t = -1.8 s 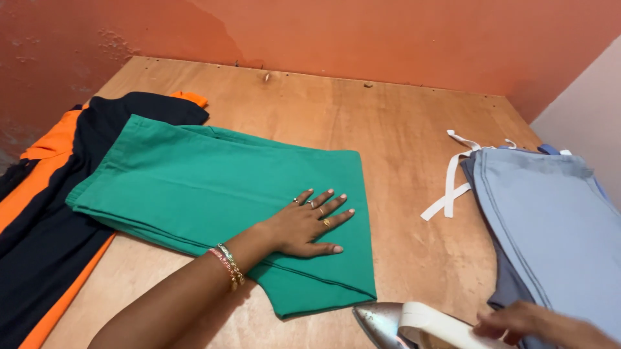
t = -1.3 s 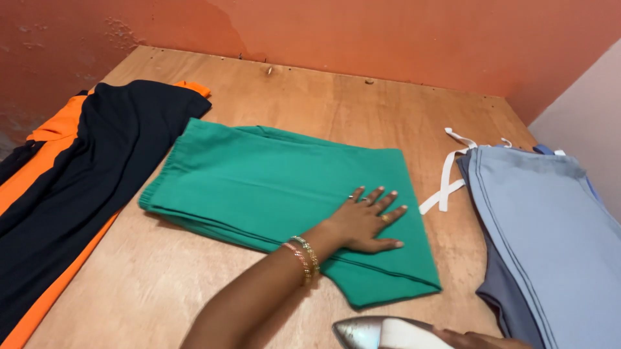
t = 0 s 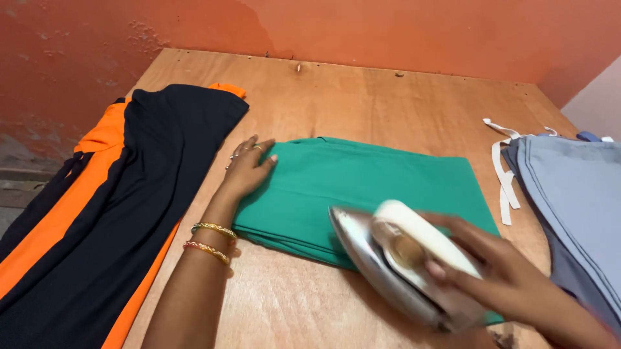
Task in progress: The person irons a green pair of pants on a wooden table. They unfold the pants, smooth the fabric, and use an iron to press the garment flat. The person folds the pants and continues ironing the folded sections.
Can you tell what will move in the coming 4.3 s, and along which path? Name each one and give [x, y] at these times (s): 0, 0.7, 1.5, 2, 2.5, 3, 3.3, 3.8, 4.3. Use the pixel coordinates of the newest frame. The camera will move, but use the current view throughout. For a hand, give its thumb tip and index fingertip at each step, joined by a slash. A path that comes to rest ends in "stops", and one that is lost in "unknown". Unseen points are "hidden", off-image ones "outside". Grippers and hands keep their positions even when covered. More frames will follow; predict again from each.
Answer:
white and steel clothes iron: [408, 264] [312, 177] [303, 203] [400, 236] [365, 198] [383, 216] [412, 180] [411, 193] [436, 234]
left hand: [276, 160]/[272, 141] [259, 146]/[253, 137] [263, 159]/[265, 142] [274, 145]/[256, 125] [325, 178]/[322, 153] [333, 180]/[324, 153] stops
right hand: [439, 275]/[420, 229] [314, 169]/[299, 131] [310, 198]/[275, 165] [405, 241]/[379, 183] [361, 178]/[352, 146] [383, 198]/[375, 162] [430, 145]/[417, 129] [410, 167]/[410, 136] [438, 213]/[425, 179]

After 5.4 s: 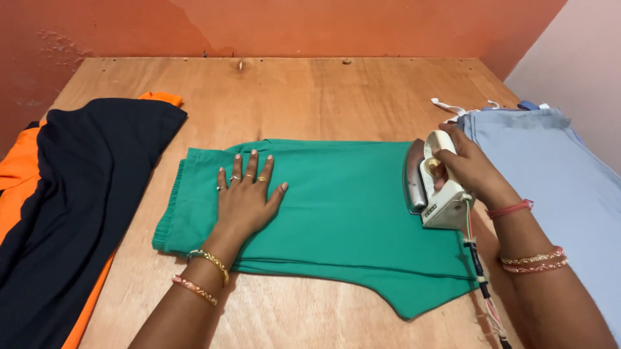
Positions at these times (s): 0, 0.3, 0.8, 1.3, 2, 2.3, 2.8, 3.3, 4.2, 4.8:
white and steel clothes iron: [437, 182] [458, 247] [430, 205] [381, 217] [385, 227] [411, 232] [410, 199] [329, 180] [287, 182] [258, 194]
left hand: [284, 185]/[269, 156] [283, 184]/[268, 157] [280, 177]/[265, 148] [261, 195]/[255, 165] [256, 189]/[250, 160] [256, 187]/[250, 159] [226, 177]/[215, 151] [219, 178]/[215, 153] [209, 176]/[211, 153] [195, 163]/[209, 154]
right hand: [436, 152]/[436, 128] [455, 232]/[435, 187] [432, 200]/[414, 163] [369, 210]/[354, 179] [374, 216]/[373, 199] [403, 231]/[393, 211] [390, 187]/[402, 177] [324, 164]/[340, 150] [278, 169]/[267, 130] [253, 187]/[226, 150]

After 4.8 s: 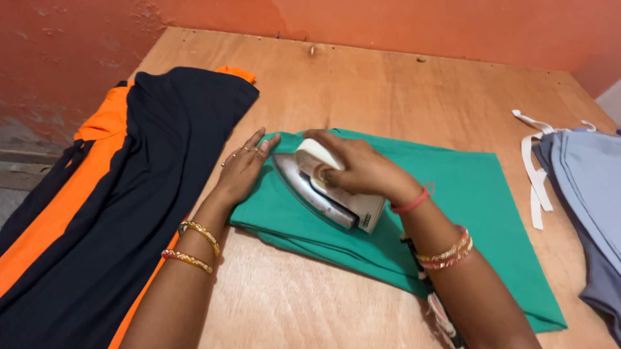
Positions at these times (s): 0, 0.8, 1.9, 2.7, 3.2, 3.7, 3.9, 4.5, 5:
green pants: [393, 213] [393, 213] [393, 213] [393, 213] [393, 213] [393, 213] [402, 237] [432, 211] [415, 219]
white and steel clothes iron: [327, 186] [390, 218] [518, 205] [350, 336] [320, 329] stops
left hand: [267, 145]/[278, 139] [279, 161]/[277, 137] [278, 164]/[276, 138] [374, 238]/[411, 210] outside [331, 177]/[325, 137] [289, 143]/[260, 139] [283, 115]/[275, 95] [256, 216]/[272, 200]
right hand: [326, 179]/[303, 138] [385, 212]/[359, 175] [512, 191]/[512, 153] [349, 344]/[322, 269] [394, 280]/[383, 208] [512, 190]/[539, 177] [509, 197]/[521, 191] [573, 153]/[573, 133] [553, 293]/[539, 277]

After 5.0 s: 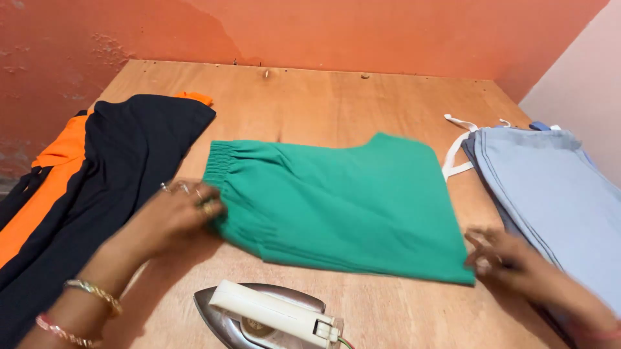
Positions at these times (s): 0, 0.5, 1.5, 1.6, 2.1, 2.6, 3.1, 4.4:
green pants: [340, 206] [337, 214] [324, 208] stops
white and steel clothes iron: [267, 316] [266, 324] [430, 265] [414, 224] [351, 197] [350, 168] [417, 169] [408, 213]
left hand: [210, 223]/[225, 207] [218, 227]/[226, 222] [297, 238]/[277, 239] [309, 200]/[295, 202] [322, 175]/[319, 151] [328, 214]/[310, 174] [327, 210]/[324, 184] [336, 199]/[338, 173]
right hand: [481, 267]/[470, 255] outside/[304, 304] [466, 289]/[469, 234] [448, 249]/[452, 205] [356, 203]/[349, 167] [355, 173]/[352, 138] [420, 170]/[423, 137] [419, 221]/[412, 185]

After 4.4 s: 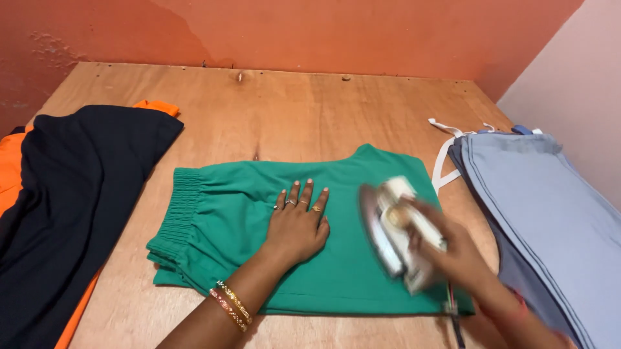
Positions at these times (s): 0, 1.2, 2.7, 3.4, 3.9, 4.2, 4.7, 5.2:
white and steel clothes iron: [402, 233] [433, 236] [291, 208] [323, 221] [299, 224] [267, 199] [332, 259] [275, 255]
left hand: [324, 218]/[324, 189] [294, 264]/[306, 235] [287, 277]/[284, 276] [225, 211]/[216, 201] [226, 202]/[221, 214] [218, 204]/[209, 185] [214, 210]/[217, 189] [196, 202]/[210, 189]
right hand: [414, 242]/[404, 202] [468, 254]/[456, 200] [308, 207]/[295, 169] [331, 213]/[326, 178] [307, 219]/[296, 182] [276, 190]/[261, 152] [353, 256]/[323, 212] [299, 242]/[259, 209]

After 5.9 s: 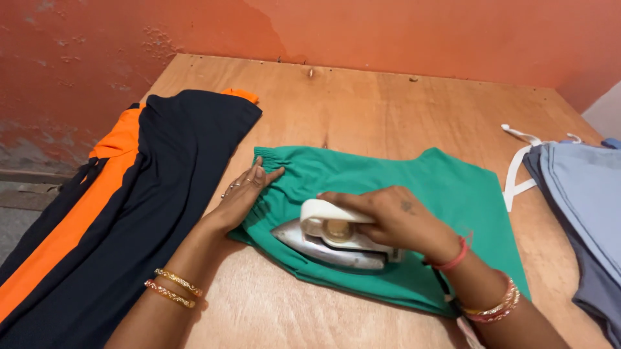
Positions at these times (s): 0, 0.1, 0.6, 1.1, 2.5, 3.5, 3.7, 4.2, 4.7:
white and steel clothes iron: [335, 236] [324, 217] [354, 192] [351, 177] [480, 191] [508, 204] [485, 263] [427, 192] [389, 195]
left hand: [262, 172]/[280, 169] [259, 170]/[280, 170] [265, 177]/[280, 170] [276, 186]/[279, 169] [383, 230]/[384, 199] [395, 256]/[395, 212] [351, 228]/[344, 192] [337, 224]/[326, 189] [321, 214]/[326, 188]
right hand: [358, 225]/[325, 189] [344, 210]/[318, 171] [369, 184]/[357, 145] [361, 169]/[351, 135] [496, 181]/[497, 152] [520, 200]/[524, 168] [503, 262]/[487, 210] [437, 185]/[433, 151] [400, 186]/[397, 154]

